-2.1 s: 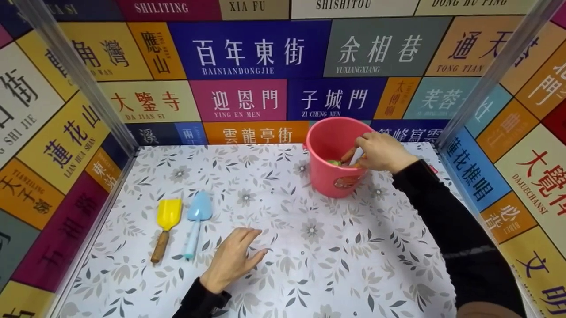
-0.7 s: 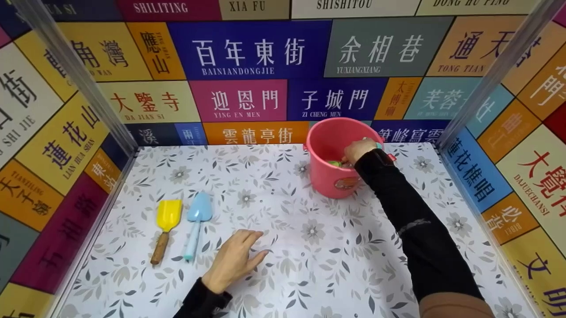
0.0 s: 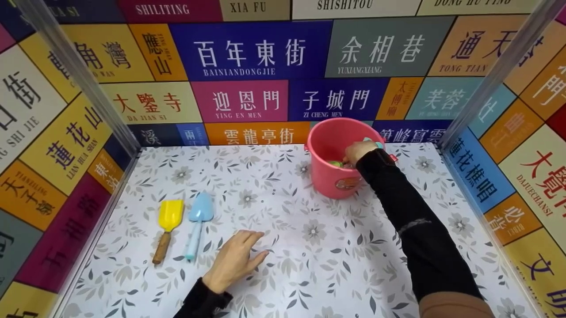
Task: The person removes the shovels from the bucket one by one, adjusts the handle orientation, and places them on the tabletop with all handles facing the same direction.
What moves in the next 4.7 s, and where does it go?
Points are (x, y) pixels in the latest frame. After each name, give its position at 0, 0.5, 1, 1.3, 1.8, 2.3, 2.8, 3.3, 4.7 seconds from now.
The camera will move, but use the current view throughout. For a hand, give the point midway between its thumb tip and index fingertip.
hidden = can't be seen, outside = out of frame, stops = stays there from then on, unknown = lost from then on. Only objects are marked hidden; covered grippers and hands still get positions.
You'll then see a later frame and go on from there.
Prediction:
green shovel with yellow handle: hidden hidden (362, 160) (371, 152) (381, 152) (381, 157) (379, 169) (377, 174) (308, 213)
left hand: (271, 238) (270, 239) (268, 240) (266, 241) (265, 241) (264, 241) (264, 242) (266, 239) (292, 198)
right hand: (352, 160) (352, 162) (379, 150) (392, 145) (406, 148) (408, 159) (403, 173) (398, 178) (334, 210)

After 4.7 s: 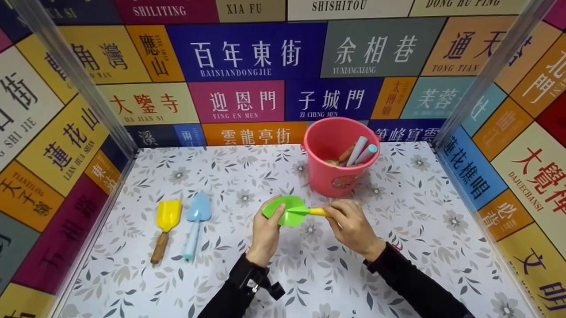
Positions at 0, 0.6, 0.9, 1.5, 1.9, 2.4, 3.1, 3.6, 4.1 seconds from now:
green shovel with yellow handle: (305, 211) (302, 214) (302, 213) (293, 211) (292, 218) (295, 221) (295, 220) (300, 209) (301, 204)
left hand: (289, 196) (288, 199) (287, 198) (287, 195) (293, 200) (298, 202) (300, 201) (287, 187) (295, 207)
right hand: (330, 207) (326, 210) (326, 209) (331, 212) (318, 232) (310, 240) (309, 241) (313, 230) (311, 220)

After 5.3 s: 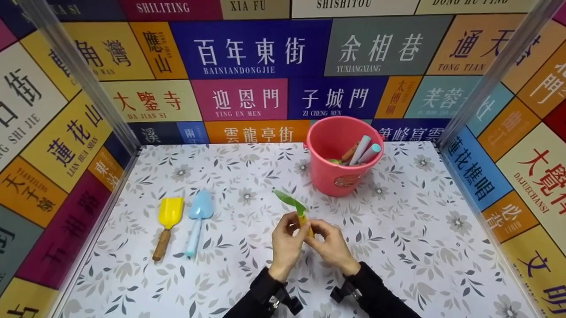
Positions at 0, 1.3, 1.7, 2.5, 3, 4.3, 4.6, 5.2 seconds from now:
green shovel with yellow handle: (300, 213) (279, 202) (257, 204) (238, 209) (231, 216) stops
left hand: (312, 214) (287, 206) (264, 208) (244, 215) (239, 221) (235, 226) (235, 226) (235, 221)
right hand: (309, 226) (329, 223) (354, 225) (375, 230) (378, 231) stops

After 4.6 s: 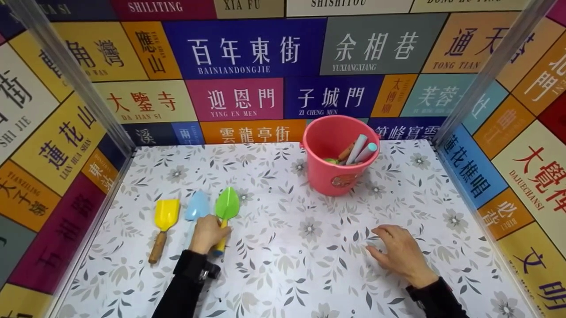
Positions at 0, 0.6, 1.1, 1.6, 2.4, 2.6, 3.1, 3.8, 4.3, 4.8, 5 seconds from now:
left hand: (232, 227) (232, 222) (248, 214) (268, 225) (274, 232) (272, 233) stops
right hand: (376, 235) (374, 233) (373, 232) (371, 228) (383, 185) (380, 165) (367, 144) (355, 153) stops

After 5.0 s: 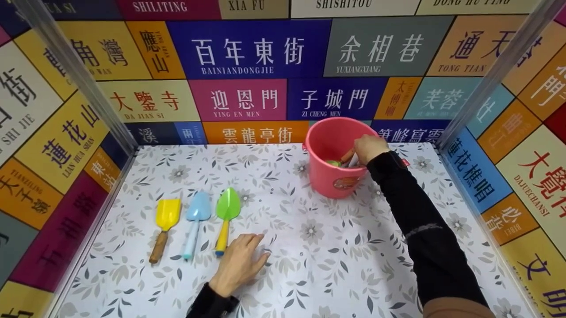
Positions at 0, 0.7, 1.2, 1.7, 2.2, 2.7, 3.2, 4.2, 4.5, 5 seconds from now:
light blue shovel: hidden (367, 156) (381, 143) (384, 139) (381, 145) (363, 172) (343, 207) (339, 213) (327, 211) (308, 214)
left hand: (273, 239) (271, 239) (269, 242) (268, 242) (267, 243) (267, 243) (268, 241) (278, 214) (299, 216) (315, 220)
right hand: (357, 156) (382, 147) (391, 138) (401, 132) (404, 141) (391, 175) (370, 208) (359, 213) (350, 212) (327, 216)

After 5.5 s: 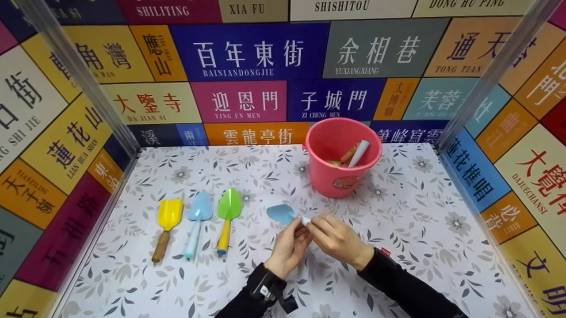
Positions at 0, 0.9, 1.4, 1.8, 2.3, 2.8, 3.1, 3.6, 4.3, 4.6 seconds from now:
light blue shovel: (301, 220) (297, 219) (295, 216) (289, 210) (279, 214) (270, 215) (268, 212) (262, 213) (259, 215) (258, 216)
left hand: (309, 214) (308, 212) (308, 209) (306, 208) (289, 219) (278, 218) (276, 218) (270, 218) stops
right hand: (316, 220) (315, 220) (315, 221) (320, 225) (354, 222) (370, 228) stops

